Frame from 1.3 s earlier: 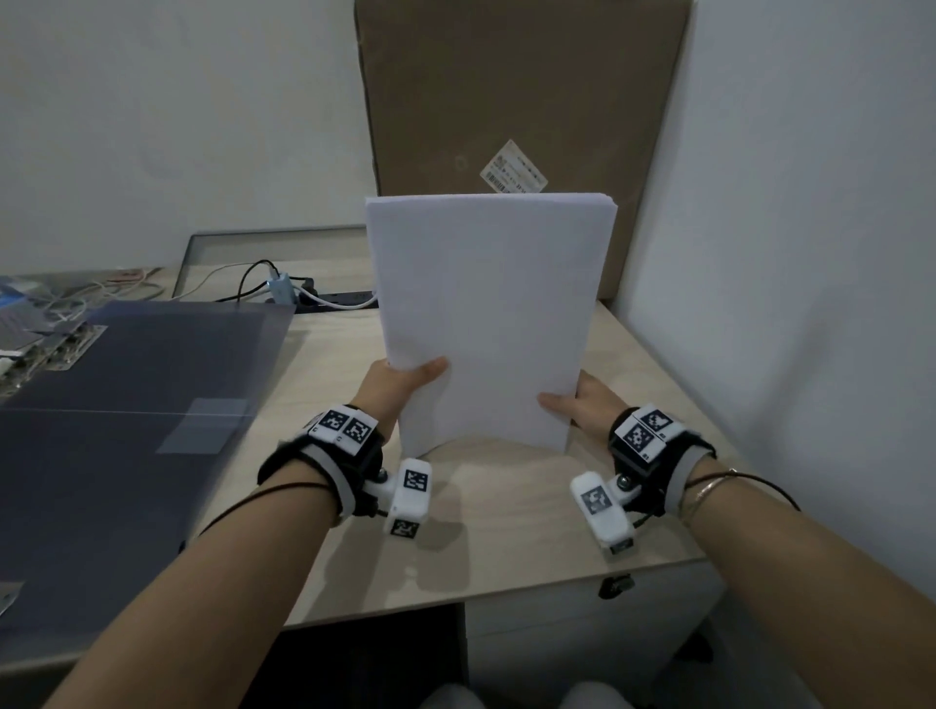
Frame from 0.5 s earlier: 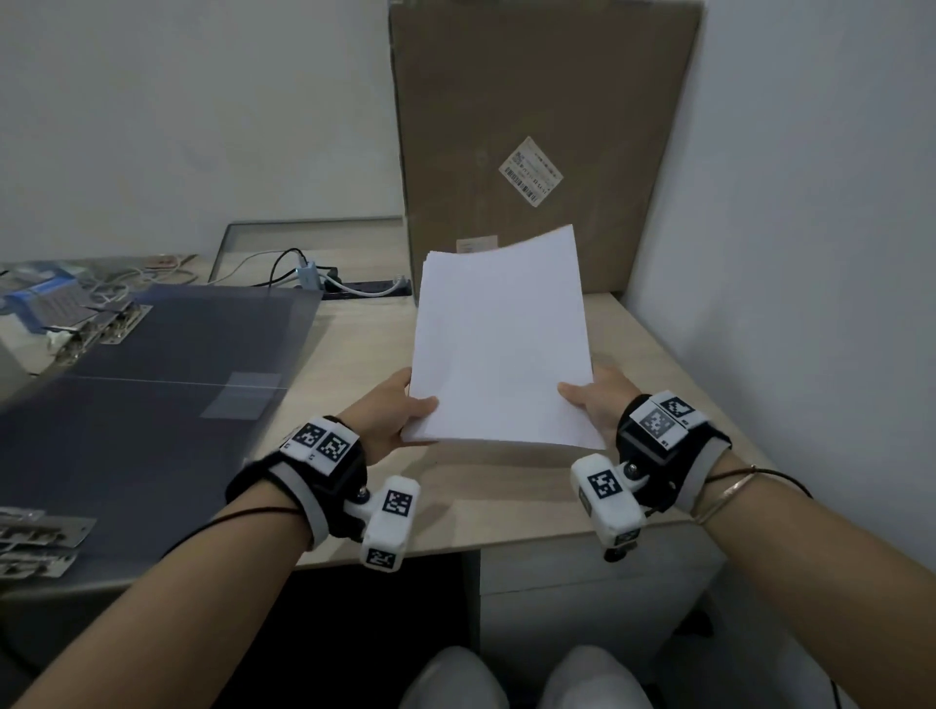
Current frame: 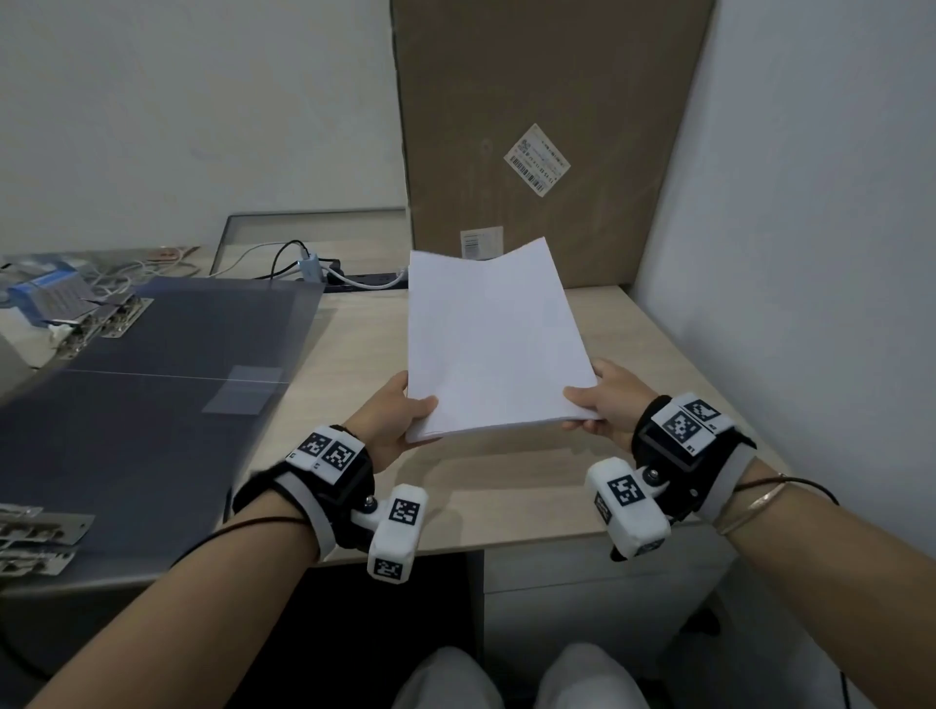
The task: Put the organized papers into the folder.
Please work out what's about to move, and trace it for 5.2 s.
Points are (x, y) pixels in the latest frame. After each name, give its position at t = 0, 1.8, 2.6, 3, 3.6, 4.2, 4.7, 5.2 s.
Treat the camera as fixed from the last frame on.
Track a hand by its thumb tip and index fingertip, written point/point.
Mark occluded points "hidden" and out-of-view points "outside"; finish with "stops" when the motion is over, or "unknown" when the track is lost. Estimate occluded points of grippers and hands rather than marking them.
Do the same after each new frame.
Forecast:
stack of white paper: (494, 339) (542, 327) (563, 357) stops
gray folder with metal clips: (154, 383) (154, 383) (149, 376) (208, 391) (343, 359) (430, 345) (399, 408) (383, 424)
left hand: (435, 400)/(436, 375) (341, 398)/(316, 364) (274, 418)/(268, 402) (294, 437)/(336, 398) (293, 467)/(332, 413) (237, 449)/(234, 463) (181, 471)/(177, 452) (314, 427)/(298, 382)
right hand: (566, 390)/(562, 372) (524, 366)/(524, 365) (408, 393)/(402, 397) (393, 357)/(398, 384) (419, 382)/(418, 382) (468, 403)/(476, 388) (436, 456)/(440, 459) (528, 429)/(512, 424)

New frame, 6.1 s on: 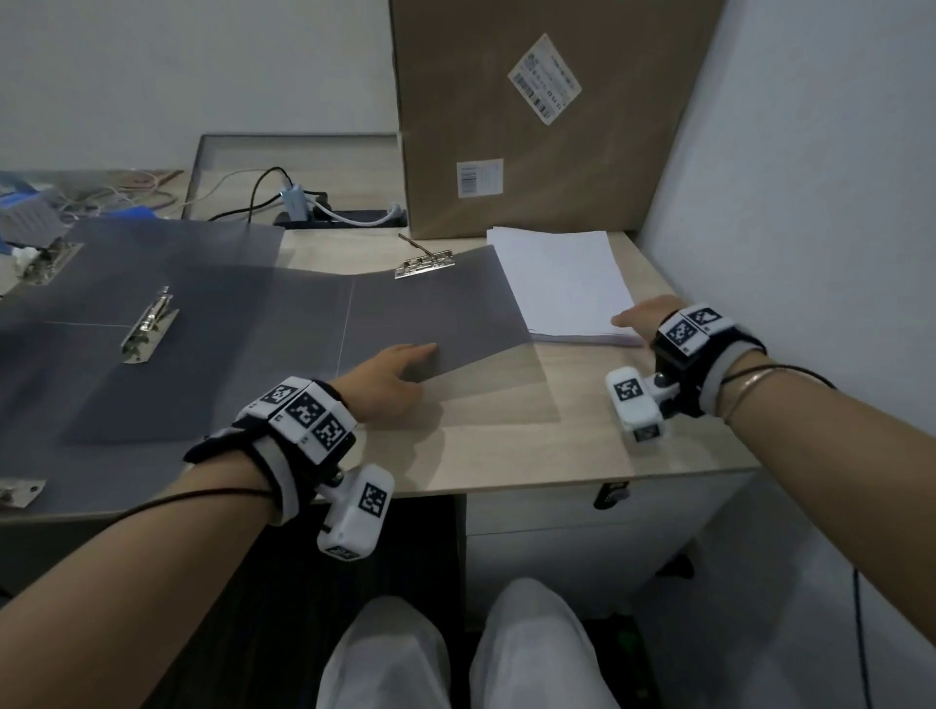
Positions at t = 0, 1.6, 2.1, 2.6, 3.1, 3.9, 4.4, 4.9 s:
stack of white paper: (566, 284) (561, 274) (621, 291) (633, 299) (633, 299) (588, 289) stops
gray folder with metal clips: (344, 344) (353, 323) (393, 336) (356, 312) stops
sheaf of white sheets: hidden hidden hidden hidden (625, 292) (669, 231) (557, 218) (519, 244)
left hand: (418, 387)/(431, 341) (425, 390)/(438, 348) (459, 410)/(473, 371) (534, 387)/(522, 357) (586, 345)/(570, 355) (600, 293)/(592, 311) (503, 265)/(506, 247) (482, 299)/(475, 284)
right hand: (616, 308)/(630, 311) (596, 326)/(608, 312) (671, 329)/(686, 336) (681, 353)/(693, 343) (670, 339)/(686, 328) (732, 316)/(730, 289) (646, 323)/(646, 281) (567, 300)/(572, 280)

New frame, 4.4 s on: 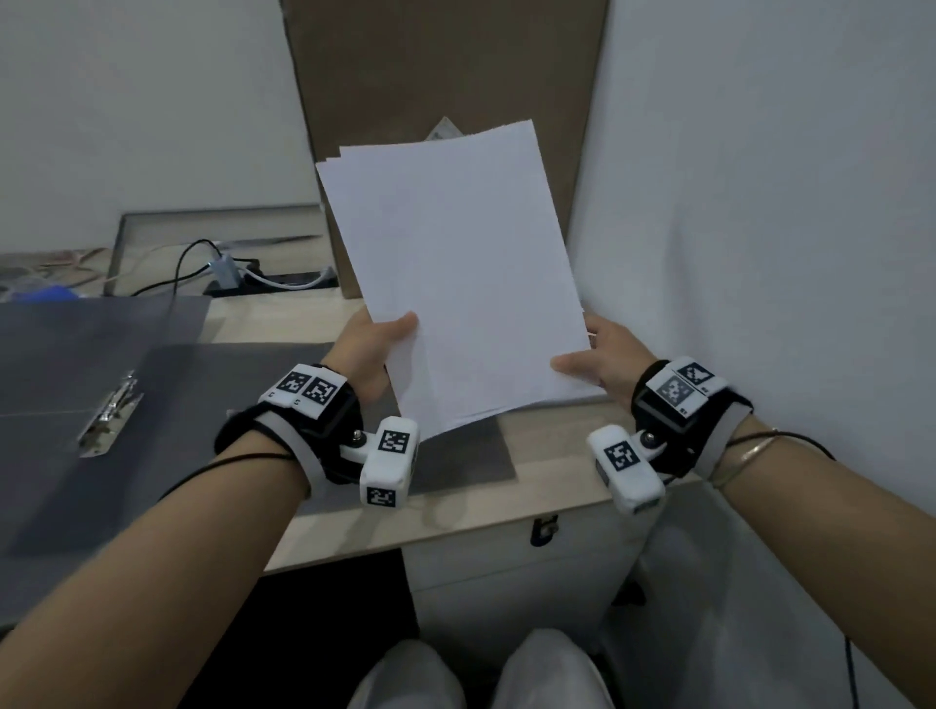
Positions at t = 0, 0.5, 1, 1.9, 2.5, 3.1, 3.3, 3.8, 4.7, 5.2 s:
sheaf of white sheets: (461, 278) (429, 302) (418, 373) (396, 416) (391, 414) (388, 409) (392, 407) (391, 403) (400, 406) (398, 404)
left hand: (416, 323)/(420, 306) (399, 356)/(395, 341) (377, 380)/(367, 392) (319, 435)/(337, 424) (324, 435)/(338, 423) (321, 433)/(337, 419) (324, 430)/(341, 417) (324, 426)/(338, 409) (333, 413)/(335, 403) (317, 416)/(329, 392)
right hand: (550, 365)/(547, 327) (478, 350)/(485, 330) (502, 397)/(504, 398) (469, 352)/(471, 356) (391, 332)/(385, 314) (424, 323)/(428, 306) (423, 323)/(427, 306) (420, 319)/(419, 302) (412, 318)/(415, 295) (406, 320)/(419, 291)

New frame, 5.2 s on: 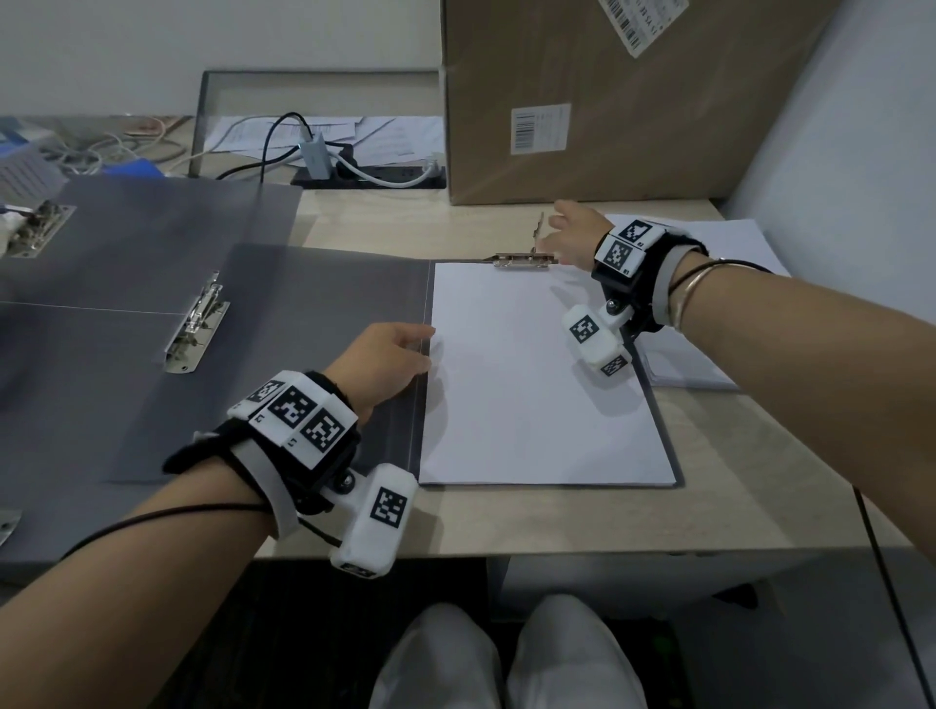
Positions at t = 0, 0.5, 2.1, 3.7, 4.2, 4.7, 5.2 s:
sheaf of white sheets: hidden hidden hidden hidden (738, 293) (739, 257) (685, 217)
left hand: (426, 363)/(438, 331) (437, 369)/(446, 373) (439, 365)/(455, 346) (664, 325)/(675, 308) (703, 297)/(707, 313) (656, 306)/(663, 291) (572, 323)/(588, 291)
right hand: (538, 246)/(555, 206) (527, 261)/(518, 235) (512, 263)/(504, 255) unknown

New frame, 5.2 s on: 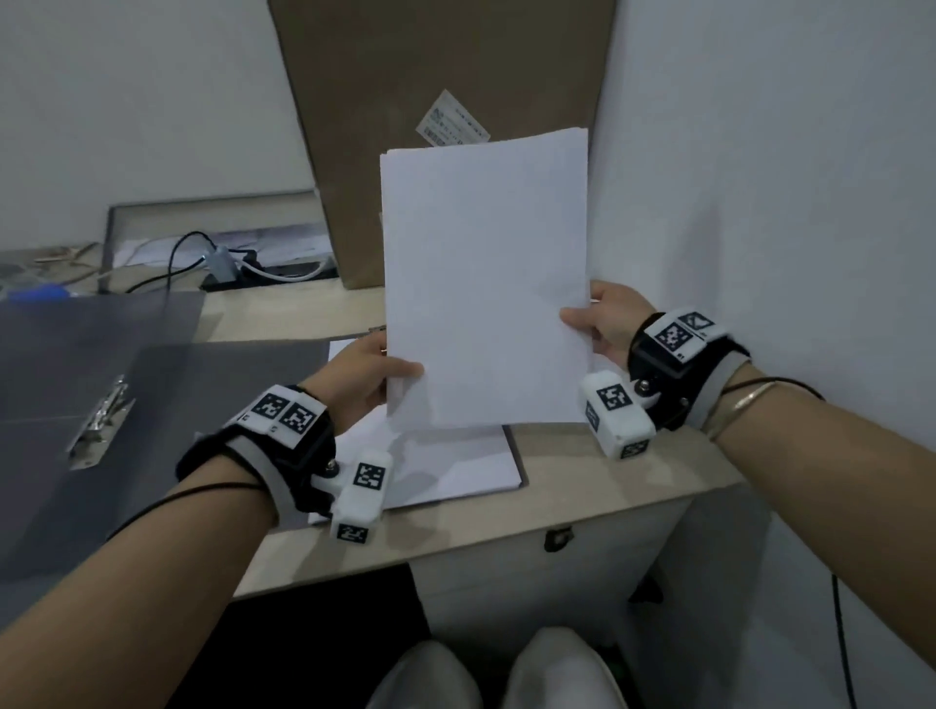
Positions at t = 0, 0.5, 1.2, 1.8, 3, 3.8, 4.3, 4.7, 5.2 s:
gray folder with metal clips: (278, 383) (278, 383) (278, 383) (332, 461) (336, 418) stops
sheaf of white sheets: (487, 282) (405, 298) (355, 311) (381, 302) (260, 434) (255, 437) (265, 413) (251, 424) (230, 432)
left hand: (420, 368)/(433, 343) (360, 323)/(354, 307) (297, 343)/(306, 342) (300, 469)/(329, 445) (148, 401)/(149, 391) (135, 395)/(148, 377) (148, 396)/(152, 385) (129, 377)/(133, 376) (132, 378)/(139, 377)
right hand: (563, 317)/(553, 298) (477, 341)/(474, 316) (453, 337)/(446, 332) (464, 332)/(464, 322) (353, 428)/(351, 420) (337, 435)/(348, 423) (354, 436)/(363, 421) (344, 435)/(359, 420) (330, 419)/(347, 422)

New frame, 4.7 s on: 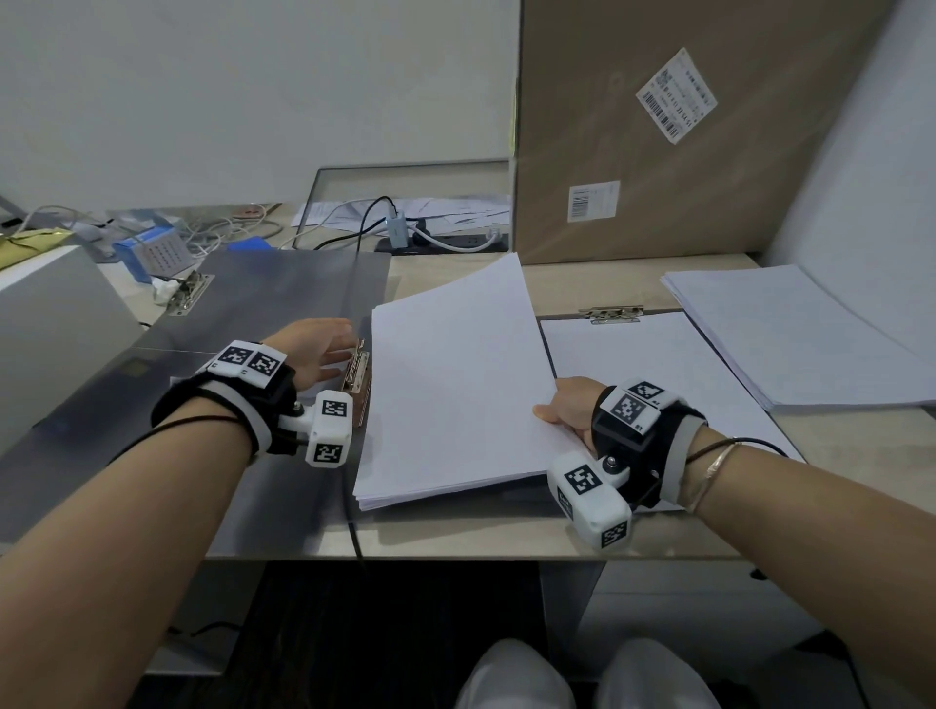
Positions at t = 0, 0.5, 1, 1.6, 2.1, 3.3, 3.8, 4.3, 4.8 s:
sheaf of white sheets: (456, 387) (439, 392) (438, 389) (431, 400) (438, 403) (443, 407) stops
left hand: (350, 327)/(356, 326) (353, 328)/(360, 328) (343, 323)/(357, 321) (349, 326)/(359, 322) (351, 324)/(361, 321) (347, 412)/(324, 393) (346, 408)/(317, 401) (342, 414)/(311, 441) (345, 442)/(342, 438)
right hand: (538, 412)/(544, 398) (528, 393)/(534, 399) (529, 416)/(534, 413) (515, 404)/(525, 413) (506, 411)/(521, 373) (526, 414)/(507, 412) (525, 414)/(505, 404) (548, 422)/(531, 387) (619, 486)/(610, 419)

